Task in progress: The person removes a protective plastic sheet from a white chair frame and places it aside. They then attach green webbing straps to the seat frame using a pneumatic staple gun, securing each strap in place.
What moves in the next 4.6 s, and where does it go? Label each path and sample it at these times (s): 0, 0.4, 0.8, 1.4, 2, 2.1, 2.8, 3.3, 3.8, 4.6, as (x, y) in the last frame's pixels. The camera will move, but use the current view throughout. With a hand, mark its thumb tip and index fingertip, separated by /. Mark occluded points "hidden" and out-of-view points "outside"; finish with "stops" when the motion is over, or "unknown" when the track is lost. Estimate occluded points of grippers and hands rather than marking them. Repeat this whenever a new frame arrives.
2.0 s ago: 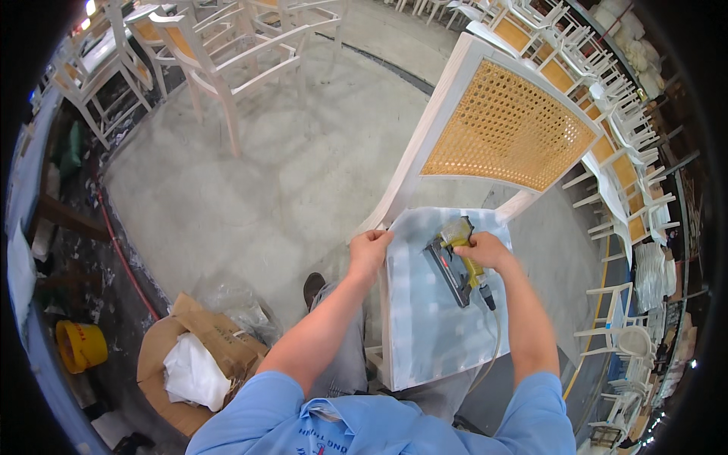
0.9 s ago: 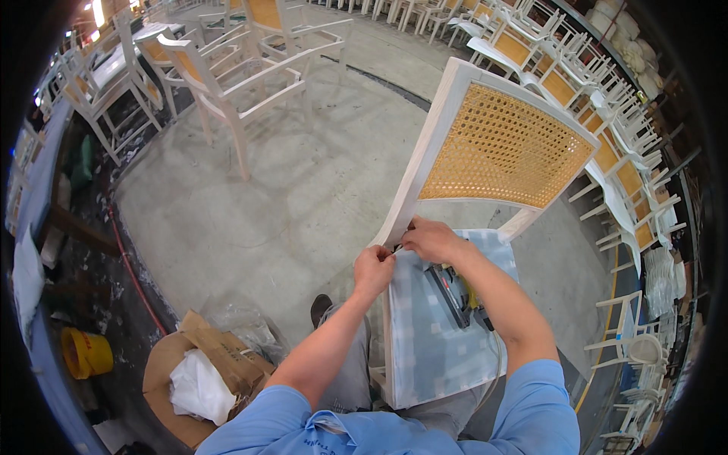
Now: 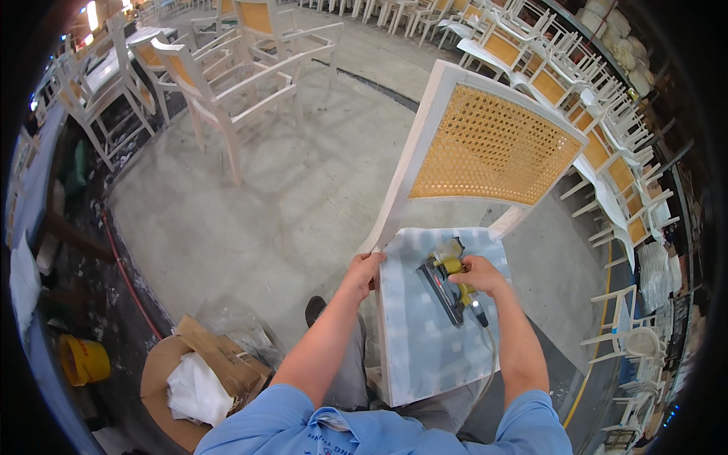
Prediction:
white cane-back chair with fabric-covered seat: (449, 237) (449, 237) (444, 238) (446, 234) (435, 257) (432, 254) (434, 262) (421, 254) stops
yellow and gray pneumatic staple gun: (449, 276) (444, 262) (414, 249) (399, 247) (492, 344) (488, 339) (481, 342) (481, 342) (481, 342) (494, 315)
left hand: (384, 253)/(382, 256) (383, 253)/(386, 256) (382, 251)/(386, 252) (378, 256)/(381, 255) (376, 345)/(368, 335) (363, 345)/(352, 325) (473, 243)/(464, 239) (468, 234)/(461, 235) (470, 242)/(465, 239) (462, 240)/(457, 239)
right hand: (452, 279)/(458, 269) (436, 272)/(437, 252) (415, 272)/(403, 241) (403, 269)/(387, 241) (490, 327)/(482, 326) (489, 321)/(479, 324) (485, 272)/(487, 259) (473, 249)/(471, 242) (487, 248)/(485, 240) (487, 316)/(490, 301)

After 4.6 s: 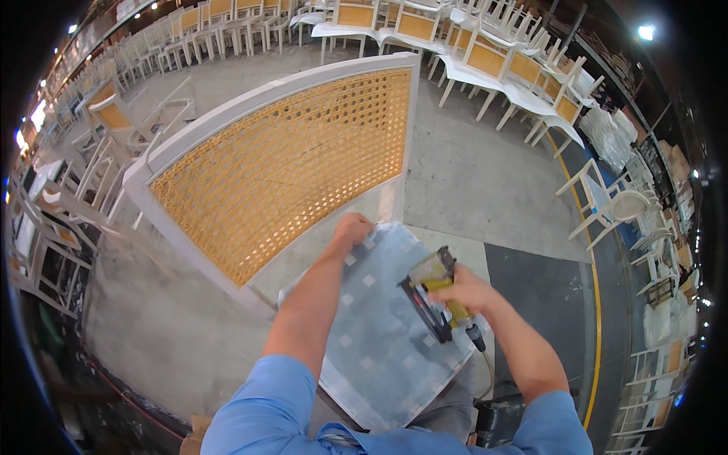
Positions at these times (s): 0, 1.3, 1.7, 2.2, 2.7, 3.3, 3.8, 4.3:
white cane-back chair with fabric-covered seat: (347, 262) (332, 261) (333, 265) (339, 266) (332, 256) (331, 267) (337, 269) (358, 264)
yellow and gray pneumatic staple gun: (436, 290) (391, 237) (390, 244) (369, 259) (331, 284) (304, 307) (471, 342) outside
left hand: (374, 226)/(371, 228) (356, 323)/(342, 298) (334, 334)/(309, 306) (321, 329)/(295, 303) (322, 328)/(293, 302) (321, 338)/(294, 312) (321, 355)/(299, 329) (315, 342)/(295, 317)
right hand: (427, 295)/(427, 276) (374, 234)/(378, 234) (370, 240)/(375, 240) (348, 254)/(354, 253) (312, 284)/(318, 281) (286, 307)/(294, 304) (459, 334)/(459, 323) outside

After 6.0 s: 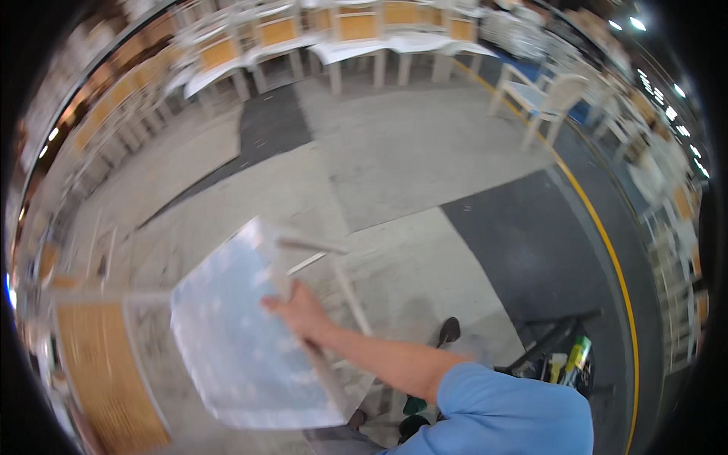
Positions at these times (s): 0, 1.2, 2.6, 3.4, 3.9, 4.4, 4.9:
white cane-back chair with fabric-covered seat: (199, 341) (529, 101) (653, 122) (654, 132) (651, 130) (652, 142) (656, 151)
left hand: (75, 337)/(83, 342) (484, 57)/(468, 62) (602, 88)/(600, 95) (616, 106)/(612, 104) (622, 100)/(617, 102) (634, 117)/(631, 120) (645, 133)/(643, 138)
right hand: (284, 281)/(312, 265) (593, 146)/(571, 156) (680, 207)/(673, 209) (675, 180)/(668, 178) (668, 164)/(662, 163) (661, 162)/(656, 165) (659, 165)/(657, 168)

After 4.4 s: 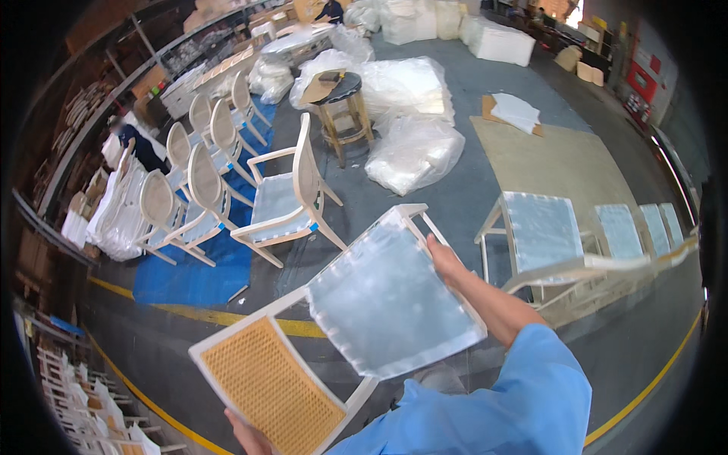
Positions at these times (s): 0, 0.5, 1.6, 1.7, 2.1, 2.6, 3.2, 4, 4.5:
white cane-back chair with fabric-covered seat: (341, 324) (386, 236) (461, 208) (441, 215) (414, 263) hidden hidden hidden hidden
left hand: (229, 407)/(243, 401) (295, 295)/(308, 300) (436, 259)/(448, 275) (434, 266)/(444, 279) (431, 334)/(429, 323) outside outside unknown
right hand: (433, 229)/(426, 244) (427, 178)/(426, 184) (504, 261)/(486, 263) (500, 257)/(480, 264) (447, 300)/(449, 312) (311, 431)/(319, 429) outside outside unknown

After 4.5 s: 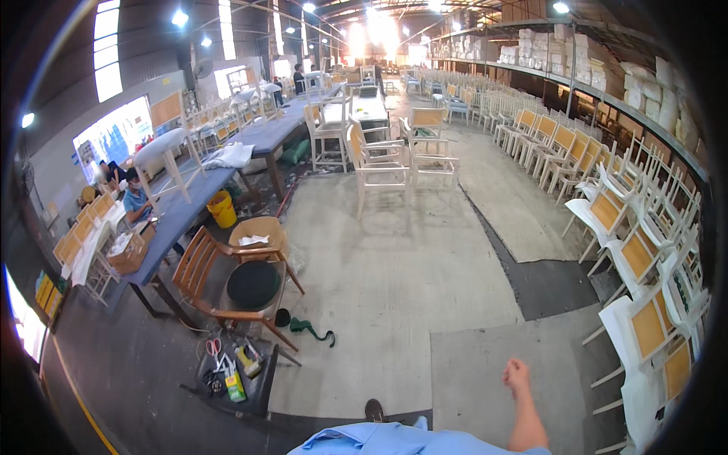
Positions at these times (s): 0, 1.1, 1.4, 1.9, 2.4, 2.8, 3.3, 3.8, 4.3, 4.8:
left hand: (306, 451)/outside (305, 223)/(305, 229) (298, 169)/(299, 173) (304, 156)/(303, 161) (340, 116)/(339, 118) (358, 119)/(351, 120) (357, 119)/(355, 120) (311, 119)/(307, 119) (313, 116)/(310, 115) (311, 106)/(310, 105)
right hand: (506, 363)/(504, 363) (412, 183)/(413, 188) (403, 196)/(403, 200) (365, 123)/(369, 123) (359, 128)/(365, 126) (359, 128)/(363, 126) (359, 124)/(363, 121) (353, 121)/(353, 124) (345, 129)/(347, 132) (348, 118)/(349, 119)

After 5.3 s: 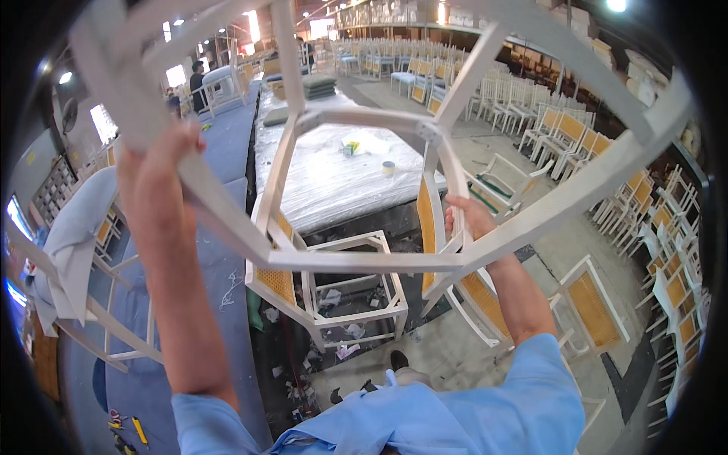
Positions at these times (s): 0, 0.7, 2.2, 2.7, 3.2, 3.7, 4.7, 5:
tall white cane-back chair frame with open seat: (370, 188) (653, 328) hidden hidden hidden hidden hidden hidden
left hand: (187, 119)/(182, 117) (446, 214)/(467, 245) unknown
right hand: (454, 197)/(457, 206) (666, 336)/(651, 330) unknown

